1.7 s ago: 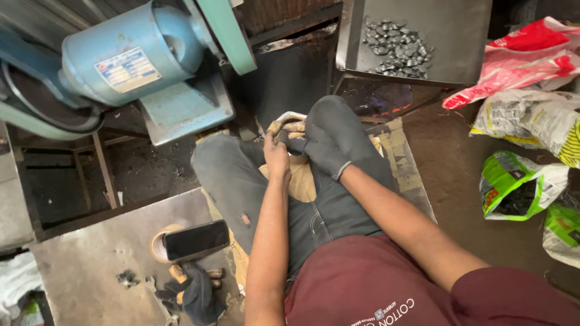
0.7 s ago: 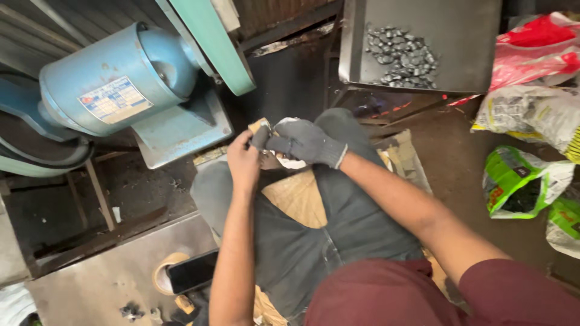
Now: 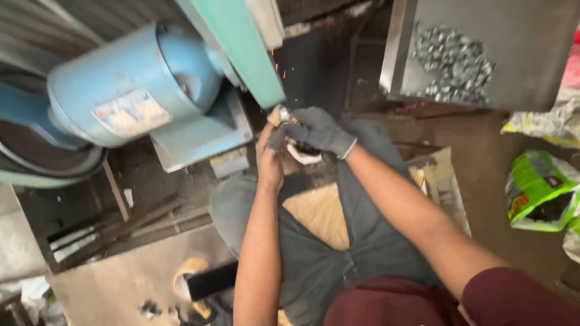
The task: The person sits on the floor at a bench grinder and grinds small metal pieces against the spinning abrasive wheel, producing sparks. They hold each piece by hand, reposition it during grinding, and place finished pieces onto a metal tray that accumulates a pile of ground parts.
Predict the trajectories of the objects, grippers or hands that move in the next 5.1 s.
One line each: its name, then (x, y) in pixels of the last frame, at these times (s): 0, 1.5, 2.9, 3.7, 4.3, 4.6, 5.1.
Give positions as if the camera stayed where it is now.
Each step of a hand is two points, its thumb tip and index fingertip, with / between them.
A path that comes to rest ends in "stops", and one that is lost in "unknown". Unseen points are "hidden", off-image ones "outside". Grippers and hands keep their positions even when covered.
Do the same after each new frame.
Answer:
small metal piece: (284, 114) (284, 98) (292, 115) (303, 112) hidden hidden hidden
left hand: (277, 138)/(281, 119) (269, 120)/(280, 106) (274, 129)/(272, 115) (299, 130)/(294, 115) (289, 128)/(283, 116) (292, 136)/(280, 126) (285, 148)/(275, 125)
right hand: (285, 127)/(292, 129) (293, 91)/(289, 88) (295, 121)/(293, 106) (316, 97)/(314, 97) (300, 143)/(294, 107) (301, 148)/(303, 138) (302, 147)/(299, 148)

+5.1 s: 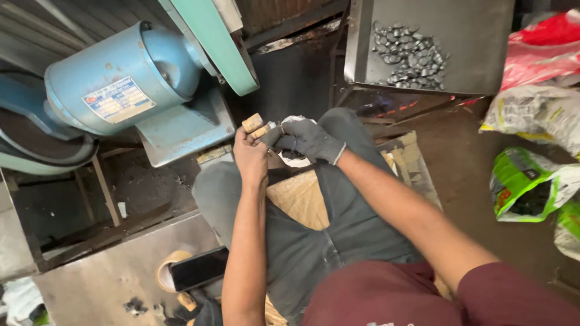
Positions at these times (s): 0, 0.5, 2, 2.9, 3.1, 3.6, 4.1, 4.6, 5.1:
small metal piece: (271, 126) (264, 109) (270, 109) (267, 113) (259, 109) (277, 111) (270, 104) (274, 107) hidden
left hand: (265, 142)/(256, 121) (260, 129)/(263, 118) (262, 124)/(263, 115) (261, 127)/(256, 118) (258, 117)/(253, 112) (261, 128)/(259, 114) (265, 120)/(267, 111) (260, 127)/(262, 122) (294, 131)/(293, 110)
right hand: (279, 138)/(278, 140) (261, 114)/(265, 118) (275, 104)/(271, 104) (273, 119)/(276, 119) (262, 113)/(265, 111) (276, 114)/(274, 101) (275, 101)/(276, 98) (288, 97)/(285, 85) (377, 50)/(380, 43)

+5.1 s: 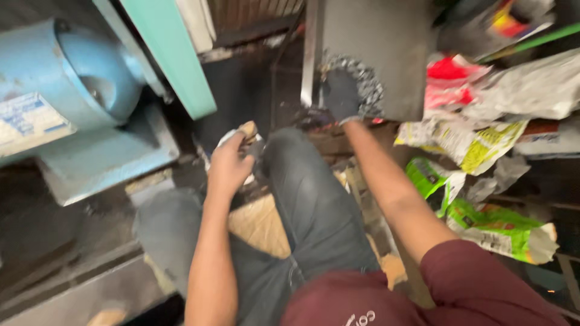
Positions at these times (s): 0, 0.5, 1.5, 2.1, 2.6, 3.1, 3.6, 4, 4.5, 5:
small metal piece: hidden hidden hidden (257, 161) (243, 177) (219, 146) (209, 121) (213, 130) (215, 134) (210, 120)
left hand: (250, 154)/(248, 131) outside outside (249, 185)/(235, 157) (235, 179)/(213, 163) (210, 169)/(209, 154) (202, 139)/(206, 122) (209, 152)/(205, 134) (206, 155)/(205, 145) (202, 145)/(209, 133)
right hand: (324, 75)/(327, 68) (251, 175)/(246, 162) (241, 175)/(236, 169) (266, 169)/(259, 161) (249, 187)/(245, 183) (230, 170)/(235, 169) (205, 127)/(209, 129) (219, 142)/(220, 142) (222, 145)/(222, 131) (219, 113)/(213, 113)

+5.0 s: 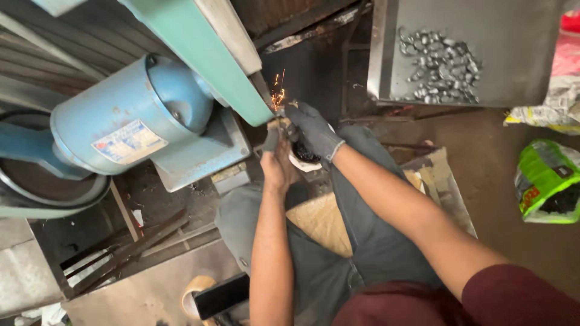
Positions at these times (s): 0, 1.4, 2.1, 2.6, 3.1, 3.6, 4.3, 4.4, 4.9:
small metal piece: hidden hidden hidden hidden (298, 150) (278, 135) (288, 139) (285, 133) (285, 131)
left hand: (274, 143)/(280, 130) (276, 146)/(270, 133) (263, 145)/(271, 126) (318, 168)/(316, 146) (302, 150)/(288, 136) (272, 147)/(265, 134) (279, 158)/(281, 143) (281, 152)/(281, 138) (281, 148)/(275, 139)
right hand: (287, 113)/(282, 112) (288, 137)/(286, 122) (288, 109)/(284, 107) (415, 55)/(423, 47) (310, 160)/(310, 152) (291, 152)/(295, 154) (291, 145)/(293, 146) (289, 146)/(300, 141) (296, 142)/(295, 132)

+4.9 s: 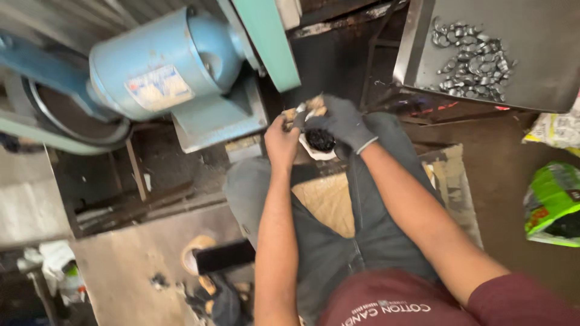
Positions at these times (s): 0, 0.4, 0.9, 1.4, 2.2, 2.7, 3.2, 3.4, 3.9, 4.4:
small metal piece: (302, 108) (303, 103) (304, 104) (298, 101) (310, 106) (299, 91) hidden hidden hidden hidden
left hand: (295, 125)/(291, 115) (298, 113)/(297, 110) (295, 119)/(292, 104) (289, 119)/(285, 109) (293, 120)/(296, 111) (279, 115)/(290, 104) (332, 137)/(332, 118) (338, 145)/(337, 127) (322, 128)/(320, 114) (304, 134)/(294, 108)
right hand: (311, 120)/(311, 110) (312, 102)/(307, 100) (312, 110)/(307, 98) (300, 112)/(303, 104) (310, 107)/(313, 96) (307, 90)/(309, 83) (434, 61)/(442, 57) (424, 60)/(436, 44) (328, 130)/(332, 105) (314, 143)/(313, 140)

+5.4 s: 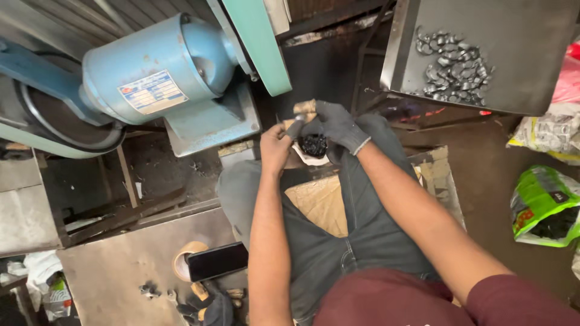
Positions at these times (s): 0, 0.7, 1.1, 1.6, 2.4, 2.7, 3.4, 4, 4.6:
small metal piece: (301, 117) (296, 99) (298, 114) (286, 100) (292, 96) (387, 79) hidden hidden hidden
small metal piece: hidden hidden hidden hidden hidden hidden hidden (296, 116) (286, 103)
left hand: (293, 132)/(294, 132) (285, 117)/(291, 105) (287, 127)/(284, 118) (280, 118)/(276, 114) (275, 122)/(288, 107) (302, 135)/(301, 121) (308, 118)/(302, 103) (294, 128)/(286, 110) (283, 119)/(284, 107)
right hand: (303, 130)/(301, 115) (306, 99)/(299, 93) (302, 123)/(303, 120) (292, 111)/(299, 112) (303, 86)/(300, 83) (391, 72)/(395, 64) (308, 127)/(305, 117) (305, 135)/(303, 130) (287, 112)/(289, 108)

